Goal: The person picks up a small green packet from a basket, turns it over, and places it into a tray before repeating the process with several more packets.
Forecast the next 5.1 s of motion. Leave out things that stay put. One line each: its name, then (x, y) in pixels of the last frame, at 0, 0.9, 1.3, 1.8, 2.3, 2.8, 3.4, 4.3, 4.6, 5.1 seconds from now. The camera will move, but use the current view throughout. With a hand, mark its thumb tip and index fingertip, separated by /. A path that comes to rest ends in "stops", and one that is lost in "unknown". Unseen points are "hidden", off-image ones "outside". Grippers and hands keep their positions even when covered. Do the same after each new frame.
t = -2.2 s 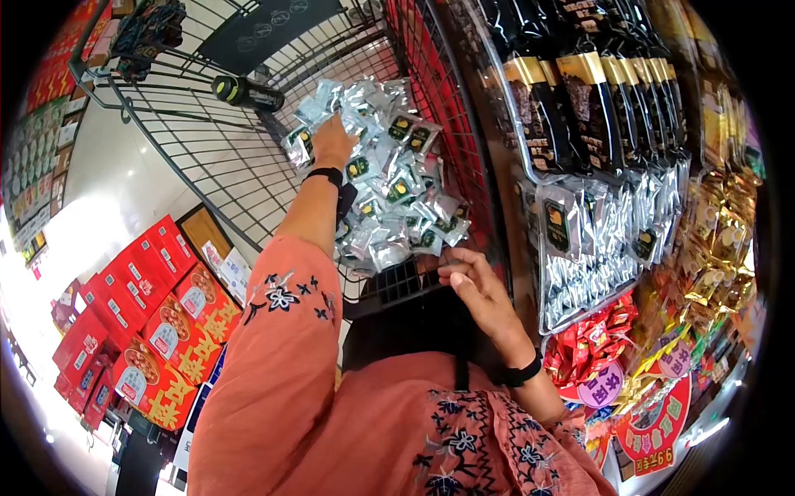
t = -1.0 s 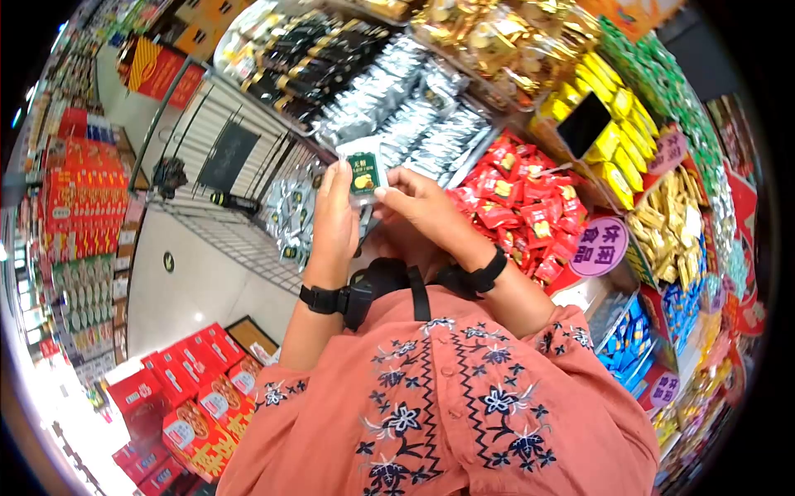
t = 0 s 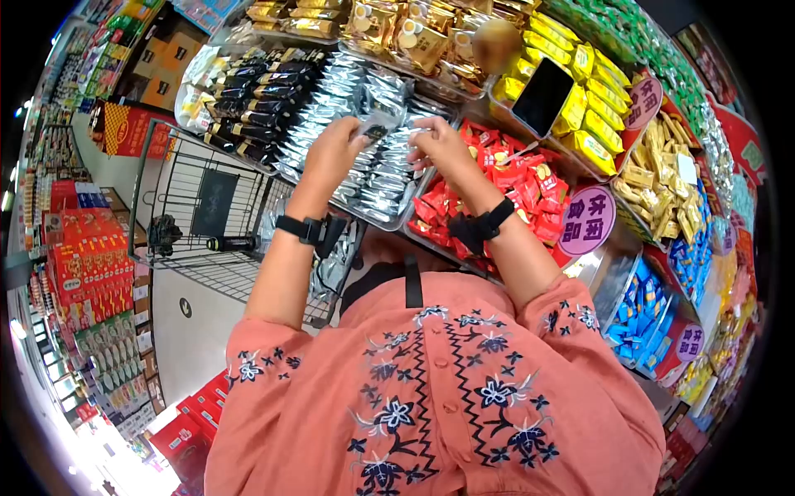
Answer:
left hand: (363, 139)/(360, 126) (382, 124)/(364, 114) (388, 111)/(367, 101) (383, 112)/(363, 107) (391, 114)/(367, 99) (386, 122)/(361, 106) (358, 157)/(341, 139) (269, 233)/(271, 233) (325, 226)/(328, 236) (327, 232)/(328, 239)
right hand: (412, 136)/(414, 127) (391, 121)/(404, 114) (396, 110)/(403, 109) (392, 112)/(403, 109) (396, 108)/(403, 106) (400, 116)/(407, 114) (401, 111)/(395, 109) (323, 171)/(326, 182) (318, 211)/(322, 220) (330, 215)/(334, 224)

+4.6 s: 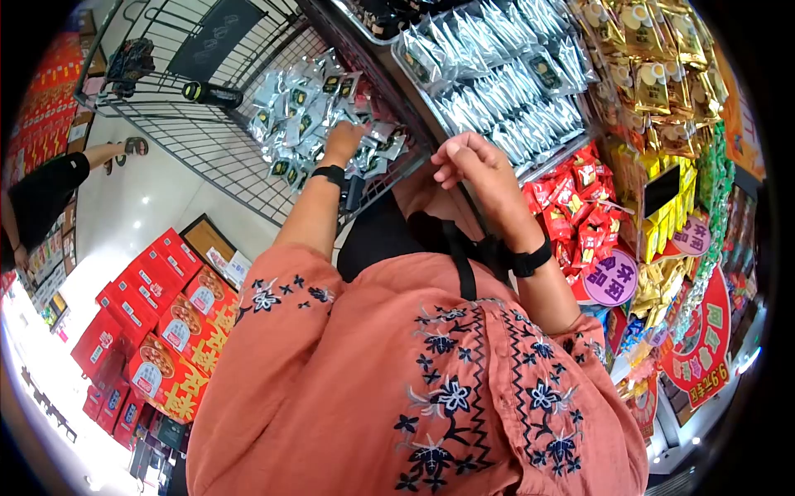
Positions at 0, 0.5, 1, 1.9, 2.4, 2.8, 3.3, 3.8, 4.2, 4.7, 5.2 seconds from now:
green and silver snack packet: hidden hidden (385, 155) (540, 252) (573, 189) (571, 106) (560, 86) (555, 91) hidden hidden hidden
left hand: (364, 124)/(357, 134) (366, 134)/(364, 143) (364, 189)/(358, 181) (546, 254)/(532, 215) (568, 174)/(559, 161) (548, 101)/(538, 77) (564, 101)/(544, 67) (557, 102)/(535, 72) (491, 80)/(484, 78) (393, 150)/(377, 144) (379, 149)/(368, 142)
right hand: (453, 145)/(443, 155) (467, 161)/(457, 170) (469, 194)/(442, 175) (563, 238)/(527, 231) (594, 208)/(581, 199) (585, 122)/(583, 117) (568, 96)/(573, 94) (567, 103)/(579, 103) (579, 128)/(571, 126) (471, 173)/(457, 164) (473, 167)/(460, 163)

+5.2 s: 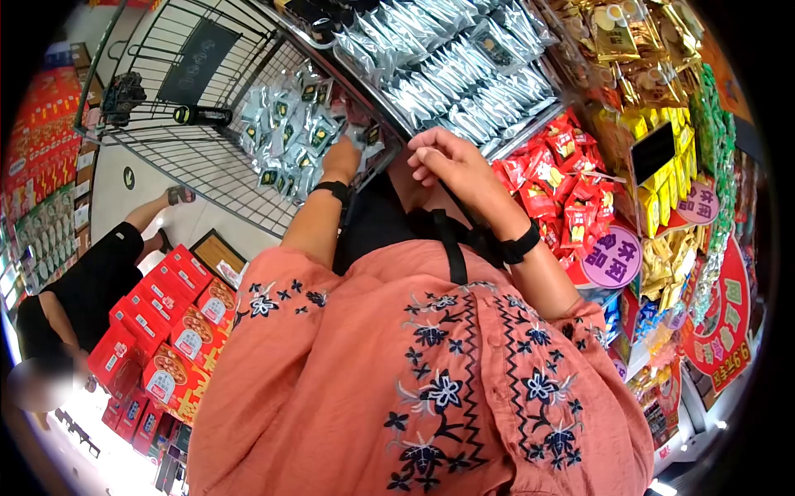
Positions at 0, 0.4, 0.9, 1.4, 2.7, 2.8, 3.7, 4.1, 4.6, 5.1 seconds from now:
green and silver snack packet: hidden (312, 144) (451, 200) (475, 204) (517, 78) (515, 70) (512, 65) hidden hidden hidden
left hand: (354, 149)/(345, 143) (304, 163)/(308, 152) (401, 227)/(415, 198) (435, 234)/(432, 202) (518, 109)/(495, 81) (519, 97)/(493, 71) (518, 76)/(487, 45) (347, 69)/(349, 70) (348, 146)/(337, 135) (355, 146)/(341, 134)
right hand: (423, 149)/(412, 148) (409, 161)/(398, 161) (493, 179)/(462, 169) (516, 198)/(498, 178) (525, 100)/(525, 91) (525, 91)/(526, 84) (531, 80)/(540, 65) (505, 106)/(491, 99) (399, 169)/(392, 168) (398, 169)/(393, 168)

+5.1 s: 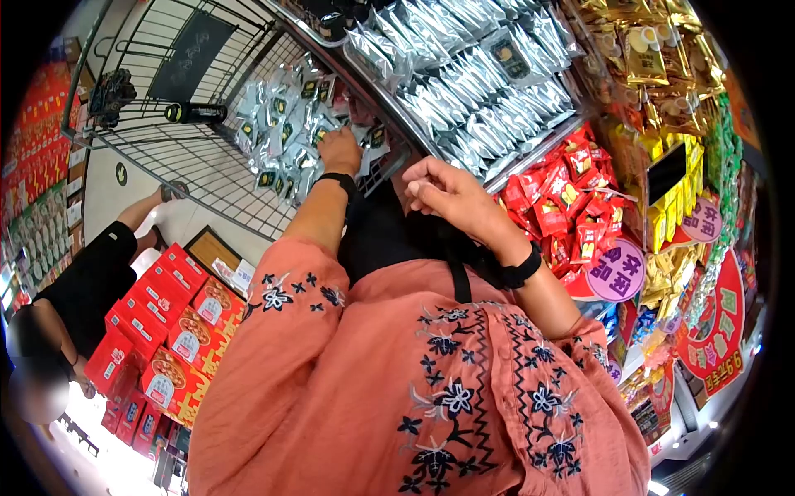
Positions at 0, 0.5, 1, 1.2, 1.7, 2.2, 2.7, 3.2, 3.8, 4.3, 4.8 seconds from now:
green and silver snack packet: hidden (331, 137) (384, 175) (409, 179) (465, 134) (528, 79) (527, 73) hidden hidden hidden hidden
left hand: (359, 148)/(344, 135) (318, 148)/(318, 150) (348, 190)/(359, 172) (387, 196)/(388, 179) (442, 158)/(438, 148) (531, 100)/(505, 71) (530, 86)/(504, 50) (474, 95)/(469, 83) (360, 160)/(348, 157) (369, 168)/(355, 165) (302, 163)/(307, 166)
right hand: (414, 186)/(408, 183) (414, 185)/(405, 179) (407, 169)/(395, 152) (428, 168)/(419, 157) (481, 155)/(475, 153) (536, 98)/(543, 88) (538, 87)/(545, 79) (531, 104)/(531, 95) (371, 162)/(369, 155) (380, 168)/(380, 161) (374, 165)/(372, 163)

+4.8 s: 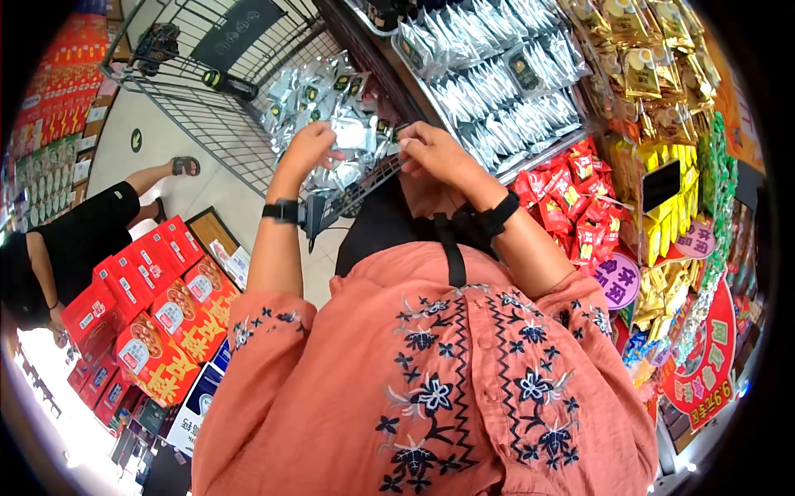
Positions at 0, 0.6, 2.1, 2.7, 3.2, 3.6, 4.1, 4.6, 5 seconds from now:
green and silver snack packet: (353, 135) (420, 158) (524, 112) (522, 94) hidden hidden hidden hidden hidden
left hand: (333, 134)/(337, 139) (370, 162)/(382, 131) (505, 111)/(504, 90) (526, 102)/(511, 51) (530, 110)/(523, 71) (361, 79)/(356, 76) (342, 164)/(337, 160) (352, 174)/(343, 160) (352, 146)/(339, 138)
right hand: (402, 141)/(399, 142) (451, 151)/(433, 131) (543, 141)/(543, 139) (540, 102)/(536, 101) (535, 101)/(539, 103) (505, 113)/(492, 109) (396, 143)/(392, 141) (397, 145)/(395, 146) (394, 117)/(382, 137)

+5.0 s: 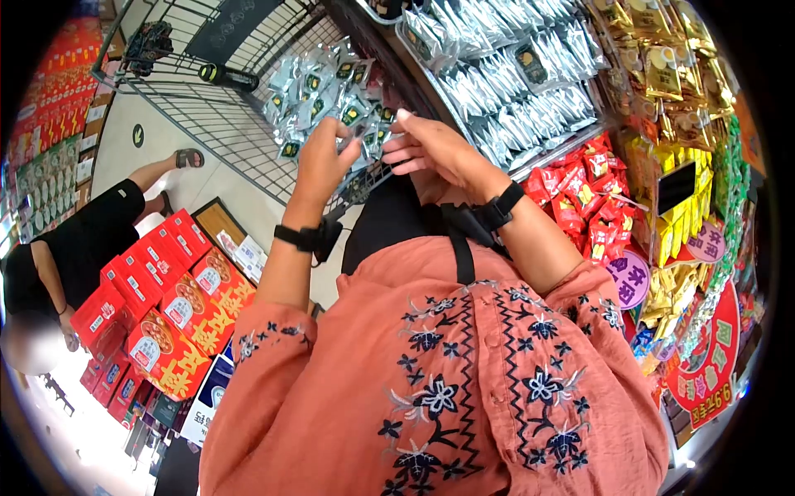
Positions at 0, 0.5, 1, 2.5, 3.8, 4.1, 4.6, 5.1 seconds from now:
green and silver snack packet: (360, 144) (404, 143) (430, 169) (532, 107) hidden hidden hidden hidden
left hand: (357, 142)/(343, 135) (358, 155)/(350, 137) (392, 162)/(392, 154) (526, 127)/(536, 98) (436, 84)/(428, 68) (309, 112)/(303, 112) (337, 163)/(322, 153) (332, 155)/(328, 156)
right hand: (401, 113)/(388, 133) (425, 137)/(408, 123) (461, 170)/(447, 157) (546, 105)/(546, 105) (570, 114)/(562, 113) (441, 132)/(436, 125) (393, 152)/(396, 146) (386, 144)/(389, 133)

